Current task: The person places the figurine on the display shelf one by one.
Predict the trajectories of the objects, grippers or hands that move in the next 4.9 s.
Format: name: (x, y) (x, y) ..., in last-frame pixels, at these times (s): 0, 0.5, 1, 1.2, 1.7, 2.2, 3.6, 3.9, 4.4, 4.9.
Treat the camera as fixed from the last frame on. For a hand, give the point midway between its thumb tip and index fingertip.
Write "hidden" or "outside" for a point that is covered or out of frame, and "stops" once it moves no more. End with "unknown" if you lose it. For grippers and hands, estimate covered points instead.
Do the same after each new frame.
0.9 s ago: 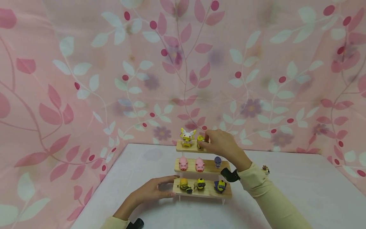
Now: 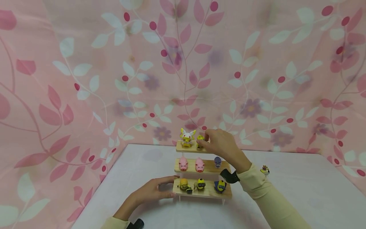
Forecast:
right hand: (201, 143) (207, 143) (222, 150) (227, 152) (240, 158) (249, 164) (263, 172) stops

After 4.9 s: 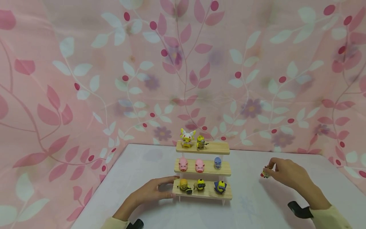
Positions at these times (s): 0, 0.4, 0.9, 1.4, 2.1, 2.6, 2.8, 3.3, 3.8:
small yellow, red and brown figurine: (265, 172) (262, 170) (255, 164) (243, 155) (229, 145) (220, 144) (218, 143) stops
right hand: (266, 172) (263, 169) (255, 164) (244, 154) (230, 143) (221, 141) (218, 140) stops

